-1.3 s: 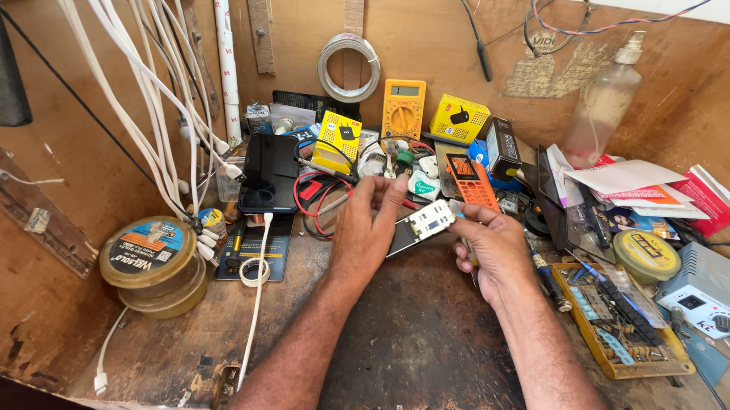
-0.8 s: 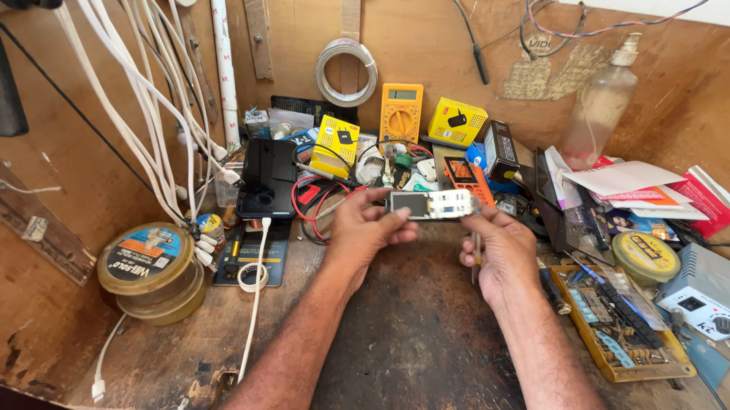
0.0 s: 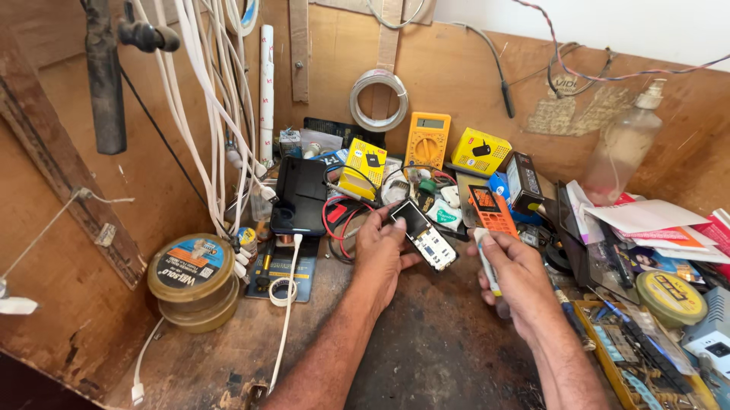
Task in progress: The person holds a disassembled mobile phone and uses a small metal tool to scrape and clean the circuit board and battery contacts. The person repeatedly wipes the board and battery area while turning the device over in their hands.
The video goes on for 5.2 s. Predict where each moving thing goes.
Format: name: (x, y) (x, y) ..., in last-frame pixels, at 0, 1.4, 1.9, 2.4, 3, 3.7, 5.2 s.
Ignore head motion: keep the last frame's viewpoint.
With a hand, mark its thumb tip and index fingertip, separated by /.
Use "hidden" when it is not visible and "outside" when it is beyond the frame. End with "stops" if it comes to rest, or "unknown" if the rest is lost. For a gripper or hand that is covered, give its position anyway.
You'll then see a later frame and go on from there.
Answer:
disassembled mobile phone: (423, 235) (437, 241) (439, 244) (440, 245) (445, 253) stops
small flat metal scraper tool with blue-white label: (487, 262) (465, 245) (461, 245) (486, 236) (471, 227) (486, 243) (485, 269)
left hand: (403, 222)/(402, 206) (435, 255)/(424, 203) (434, 257)/(426, 203) stops
right hand: (484, 241)/(471, 243) (456, 231)/(458, 223) (457, 233)/(458, 226) (463, 230)/(470, 223) (440, 252)/(454, 213) (460, 254)/(474, 234) (466, 274)/(469, 252)

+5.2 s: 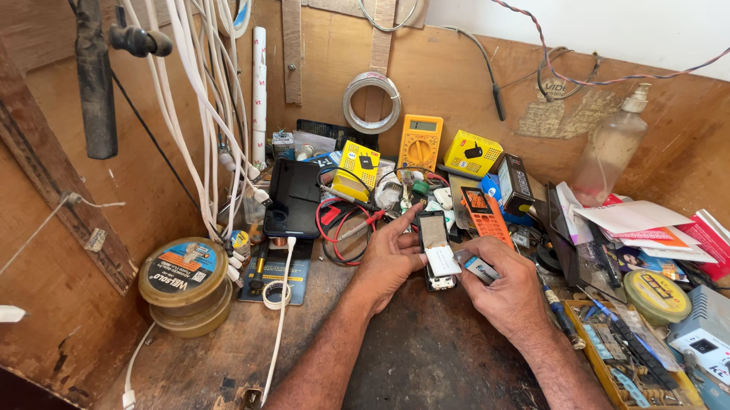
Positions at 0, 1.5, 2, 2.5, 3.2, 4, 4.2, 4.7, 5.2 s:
disassembled mobile phone: (437, 249) (437, 247) (436, 240) (439, 237) (429, 228) (423, 227) (422, 230) stops
small flat metal scraper tool with blue-white label: (478, 268) (473, 228) (483, 238) (494, 248) (476, 255) stops
left hand: (428, 260)/(420, 203) (430, 259)/(423, 203) (427, 251)/(413, 201) (421, 226)/(407, 210) (431, 244)/(411, 208) (420, 239)/(405, 203) (420, 238)/(410, 203) (418, 242)/(412, 205) (414, 245)/(413, 206)
right hand: (460, 272)/(462, 250) (449, 229)/(453, 219) (458, 247)/(460, 263) (459, 247)/(462, 251) (437, 260)/(444, 252) (442, 259)/(445, 247) (443, 259)/(445, 246) (445, 255)/(452, 239) (439, 265)/(447, 242)

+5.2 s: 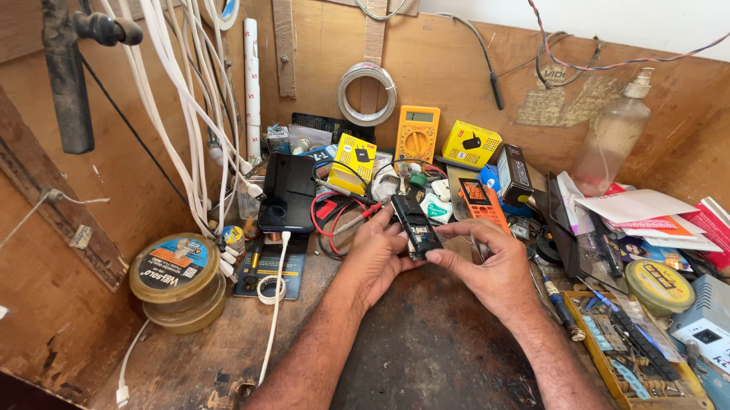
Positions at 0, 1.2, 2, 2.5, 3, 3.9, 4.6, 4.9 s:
disassembled mobile phone: (416, 225) (415, 226) (419, 219) (420, 216) (406, 227) (421, 240) (415, 239) (416, 245)
small flat metal scraper tool with blue-white label: (477, 247) (478, 248) (468, 252) hidden hidden (449, 233) (458, 242) (446, 242)
left hand: (409, 238)/(408, 199) (409, 241)/(411, 203) (418, 228)/(395, 189) (419, 218)/(389, 191) (420, 223)/(393, 194) (409, 225)/(411, 202) (393, 216)/(398, 199) (381, 209)/(406, 211)
right hand: (434, 258)/(442, 234) (441, 245)/(447, 234) (425, 255)/(437, 235) (454, 237)/(448, 235) (442, 240)/(433, 248) (449, 225)/(452, 215) (454, 243)/(457, 231) (446, 235)/(448, 224)

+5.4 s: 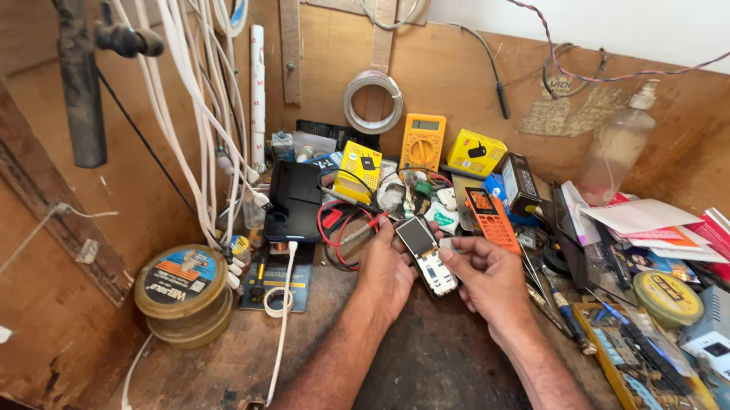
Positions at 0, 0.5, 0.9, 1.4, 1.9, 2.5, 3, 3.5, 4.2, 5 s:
small flat metal scraper tool with blue-white label: (451, 252) (456, 248) (448, 247) (449, 250) (443, 246) (436, 243) (445, 247) (429, 238) (451, 252) (447, 249)
right hand: (444, 253)/(443, 247) (454, 249)/(458, 237) (437, 246)/(440, 232) (433, 247)/(434, 228) (429, 246)/(428, 235) (435, 237)/(437, 228) (431, 240)/(433, 227) (428, 237)/(429, 227) (442, 237)/(440, 231) (436, 241)/(435, 226)

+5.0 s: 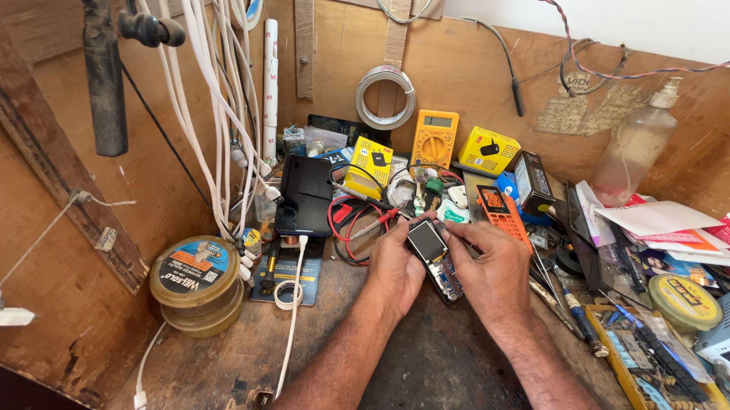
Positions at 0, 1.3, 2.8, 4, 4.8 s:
right hand: (450, 235)/(449, 220) (450, 233)/(447, 231) stops

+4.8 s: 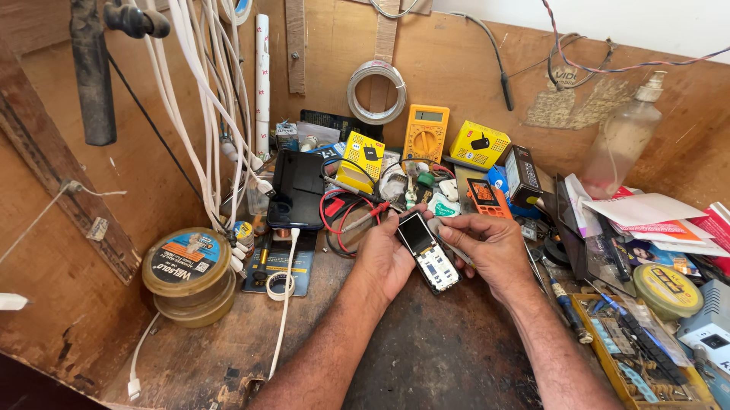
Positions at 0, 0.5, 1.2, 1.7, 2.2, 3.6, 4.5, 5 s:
small flat metal scraper tool with blue-white label: (452, 243) (449, 242) (451, 241) (442, 224) (438, 222) (445, 232) (452, 234) (455, 242)
left hand: (396, 212)/(422, 207) (394, 212)/(421, 207) (393, 210)/(425, 210) (387, 211)/(419, 206) (390, 209)/(419, 206) (390, 211)/(423, 207) (395, 212)/(424, 208) (380, 204)/(408, 200)
right hand: (443, 233)/(441, 224) (439, 230)/(438, 224) (443, 232)/(441, 221) (441, 221)/(443, 213) (439, 220)/(442, 209) (436, 220)/(436, 215) (445, 216)/(444, 210) (423, 273)/(432, 233)

